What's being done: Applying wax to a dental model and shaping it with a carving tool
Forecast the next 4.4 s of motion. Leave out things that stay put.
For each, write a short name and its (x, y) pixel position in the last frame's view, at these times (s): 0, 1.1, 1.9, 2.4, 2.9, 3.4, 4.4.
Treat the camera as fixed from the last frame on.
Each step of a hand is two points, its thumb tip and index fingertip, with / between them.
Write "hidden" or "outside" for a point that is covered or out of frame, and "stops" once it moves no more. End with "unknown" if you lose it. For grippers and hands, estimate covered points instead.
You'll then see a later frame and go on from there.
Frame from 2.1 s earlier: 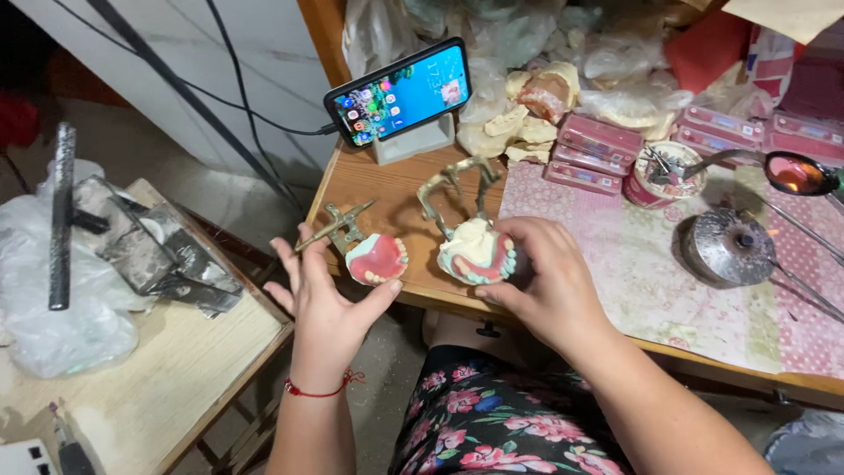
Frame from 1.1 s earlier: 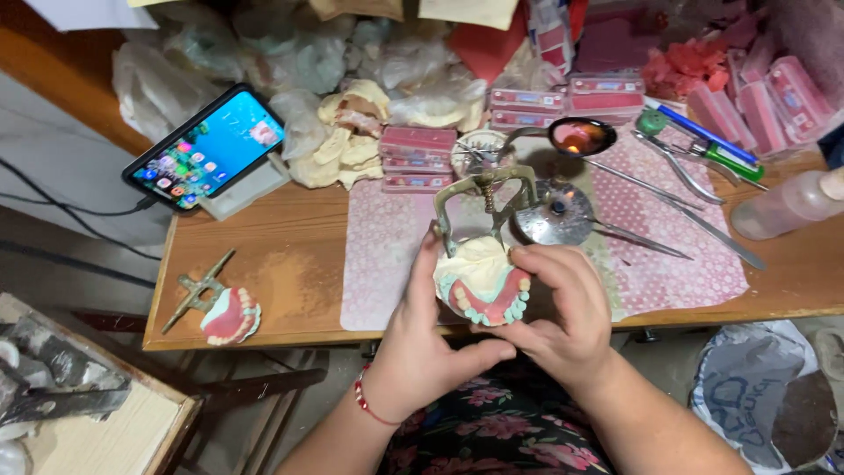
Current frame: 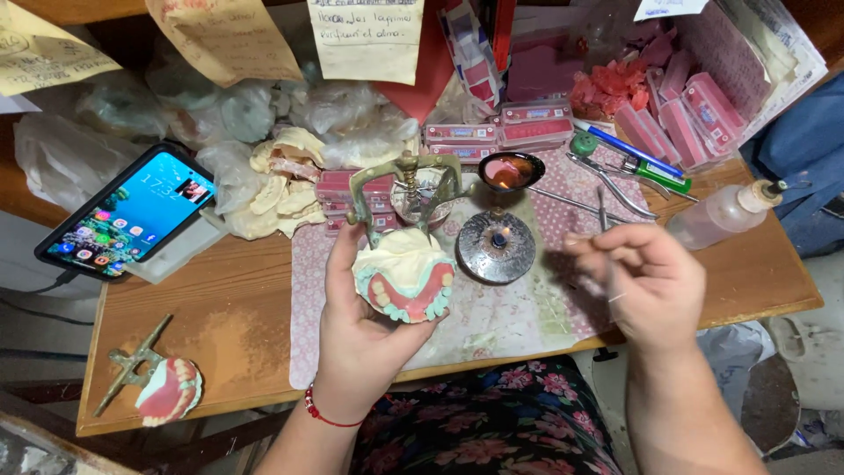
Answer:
lower dental model on metal articulator frame: (405, 257) (423, 261) stops
metal wax carving tool: (608, 251) (566, 256) (567, 293) (607, 184) (567, 255) (572, 287) (548, 263)
left hand: (440, 312)/(356, 224) (432, 304)/(387, 223) (434, 314)/(397, 227) (435, 314)/(391, 226) (444, 311)/(395, 229) (442, 306)/(395, 230) (446, 310)/(395, 221)
right hand: (582, 262)/(599, 244) (575, 247)/(560, 246) (554, 299)/(550, 282) (604, 174)/(599, 173) (571, 246)/(558, 244) (559, 289)/(555, 282) (553, 254)/(537, 254)

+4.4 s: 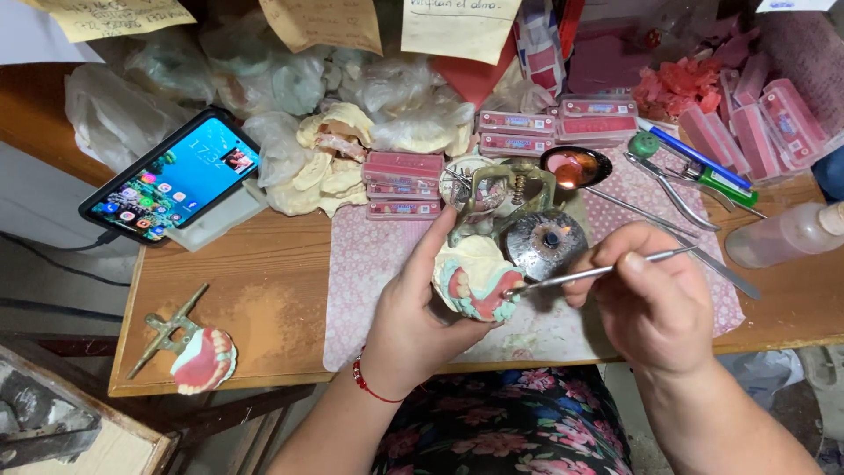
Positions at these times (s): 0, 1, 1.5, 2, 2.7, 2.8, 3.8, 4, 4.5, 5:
lower dental model on metal articulator frame: (477, 261) (466, 257) (470, 256) (473, 261) (445, 242) (436, 242) (402, 221) (411, 221) stops
metal wax carving tool: (601, 270) (658, 261) (596, 286) (612, 285) (703, 222) (712, 226) (524, 306) (510, 311) (512, 315) (515, 319)
left hand: (497, 312)/(450, 212) (491, 325)/(436, 212) (486, 324)/(438, 211) (490, 331)/(443, 215) (471, 311)/(403, 213) (461, 308)/(392, 217) (443, 275)/(351, 204) (448, 278)/(360, 201) stops
right hand: (624, 263)/(604, 262) (691, 254)/(663, 253) (624, 275)/(602, 277) (644, 275)/(621, 277) (709, 219)/(704, 207) (720, 239)/(696, 221) (533, 317)/(532, 302) (520, 325)/(522, 311) (522, 326)/(522, 313) (527, 331)/(526, 319)

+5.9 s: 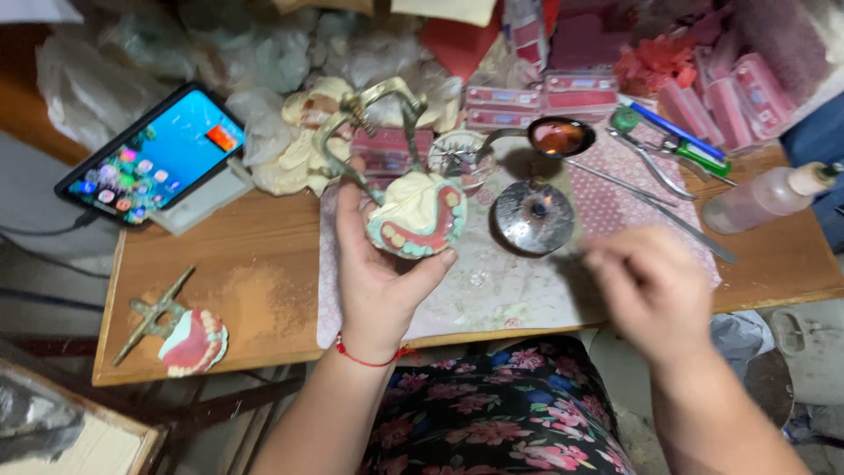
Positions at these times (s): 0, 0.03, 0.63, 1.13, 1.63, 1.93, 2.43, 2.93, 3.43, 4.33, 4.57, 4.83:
lower dental model on metal articulator frame: (411, 198) (412, 198) (418, 200) (416, 203) (434, 207) (456, 216) (460, 226) (460, 227) (459, 229) (467, 230) (473, 235) (474, 235)
metal wax carving tool: (580, 253) (583, 249) (639, 161) (682, 184) (640, 259) (636, 221) (627, 223) (632, 238) stops
left hand: (448, 255)/(361, 183) (448, 255)/(362, 184) (453, 259)/(368, 186) (451, 261)/(370, 193) (463, 268)/(392, 196) (487, 268)/(422, 196) (486, 278)/(422, 186) (475, 277)/(419, 192) (474, 279)/(444, 205) (492, 283)/(424, 195) (492, 287)/(432, 200) (490, 287)/(434, 197)
right hand: (596, 250)/(591, 250) (615, 229)/(612, 233) (659, 166)/(653, 161) (693, 218)/(671, 207) (604, 252)/(619, 211) (627, 219)/(600, 204) (629, 225)/(620, 215) (640, 233)/(620, 236) (643, 239)/(625, 241) stops

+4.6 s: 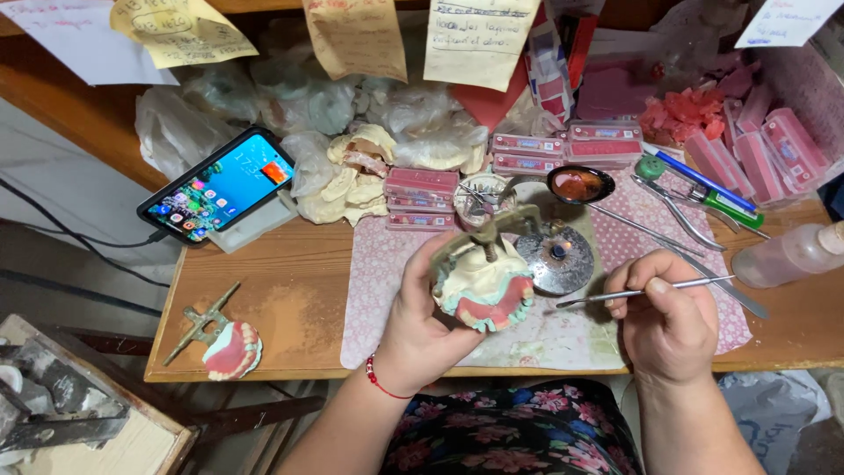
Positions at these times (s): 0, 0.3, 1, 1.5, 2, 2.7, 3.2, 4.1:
lower dental model on metal articulator frame: (483, 273) (483, 273) (471, 258) (478, 261) (488, 265) (490, 270) (483, 269) (477, 275)
metal wax carving tool: (644, 292) (643, 291) (675, 217) (642, 276) (613, 290) (631, 305) (676, 288) (639, 285)
left hand: (499, 323)/(446, 239) (497, 323)/(448, 236) (492, 310)/(433, 228) (500, 314)/(442, 222) (501, 324)/(455, 226) (504, 329)/(452, 225) (500, 331)/(451, 227) (495, 328)/(475, 252)
right hand: (651, 288)/(634, 289) (655, 287)/(637, 290) (674, 210)/(665, 206) (655, 274)/(638, 271) (622, 287)/(614, 286) (627, 311)/(618, 313) (694, 297)/(669, 276) (664, 283)/(640, 280)

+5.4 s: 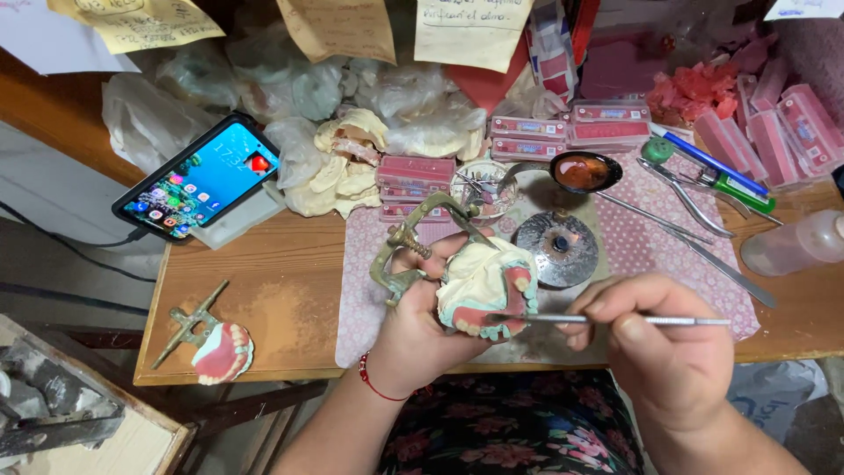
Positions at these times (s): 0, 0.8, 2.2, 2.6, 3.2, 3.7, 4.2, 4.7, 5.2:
metal wax carving tool: (607, 319) (619, 353) (613, 323) (620, 345) (636, 322) (625, 318) (713, 193) (695, 195) (637, 334)
left hand: (518, 338)/(497, 251) (504, 339)/(485, 240) (511, 338)/(491, 247) (509, 342)/(483, 240) (507, 342)/(466, 263) (504, 349)/(456, 269) (504, 345)/(459, 252) (504, 341)/(456, 252) (507, 340)/(472, 254)
right hand: (621, 327)/(601, 314) (615, 360)/(595, 346) (628, 332)/(606, 318) (626, 354)/(604, 340) (639, 328)/(619, 321) (616, 320)/(605, 327) (734, 180)/(714, 180) (717, 184)/(700, 184) (657, 342)/(632, 327)

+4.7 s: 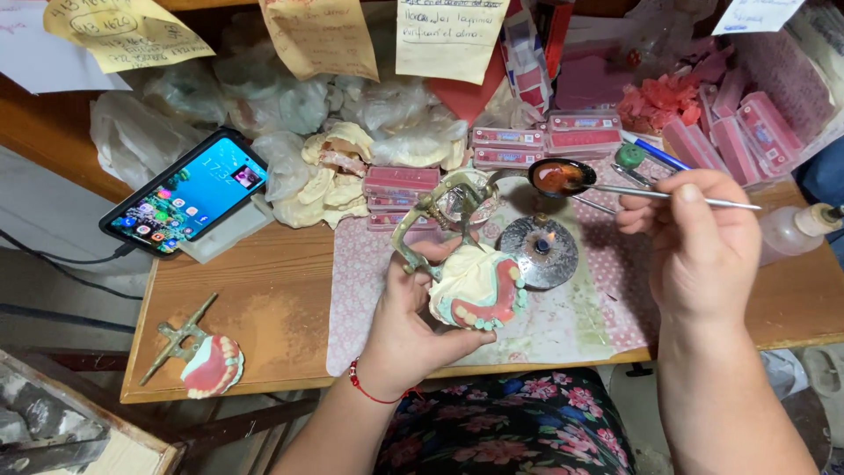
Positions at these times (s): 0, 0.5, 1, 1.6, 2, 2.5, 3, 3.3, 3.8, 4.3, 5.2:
lower dental model on metal articulator frame: (472, 272) (478, 272) (476, 273) (470, 273) (471, 271) (475, 280) (485, 288) (480, 299) (469, 301) (470, 276) (469, 279)
metal wax carving tool: (662, 195) (613, 326) (610, 337) (674, 215) (669, 234) (620, 311) (571, 291) (565, 296) (666, 217) (642, 206) (646, 204)
left hand: (490, 339)/(442, 255) (493, 338)/(457, 257) (495, 337)/(453, 258) (489, 339)/(440, 277) (488, 338)/(442, 271) (488, 343)/(456, 281) (495, 366)/(454, 275) (481, 370)/(439, 308) (485, 362)/(435, 312) (485, 328)/(454, 258) (475, 336)/(459, 272)
right hand: (681, 185)/(667, 186) (631, 332)/(609, 320) (620, 345)/(600, 334) (681, 207)/(669, 203) (692, 232)/(670, 222) (600, 307)/(581, 290) (521, 344)/(566, 314) (520, 349)/(561, 316) (661, 207)/(641, 188) (640, 198)/(633, 195) (650, 198)/(635, 193)

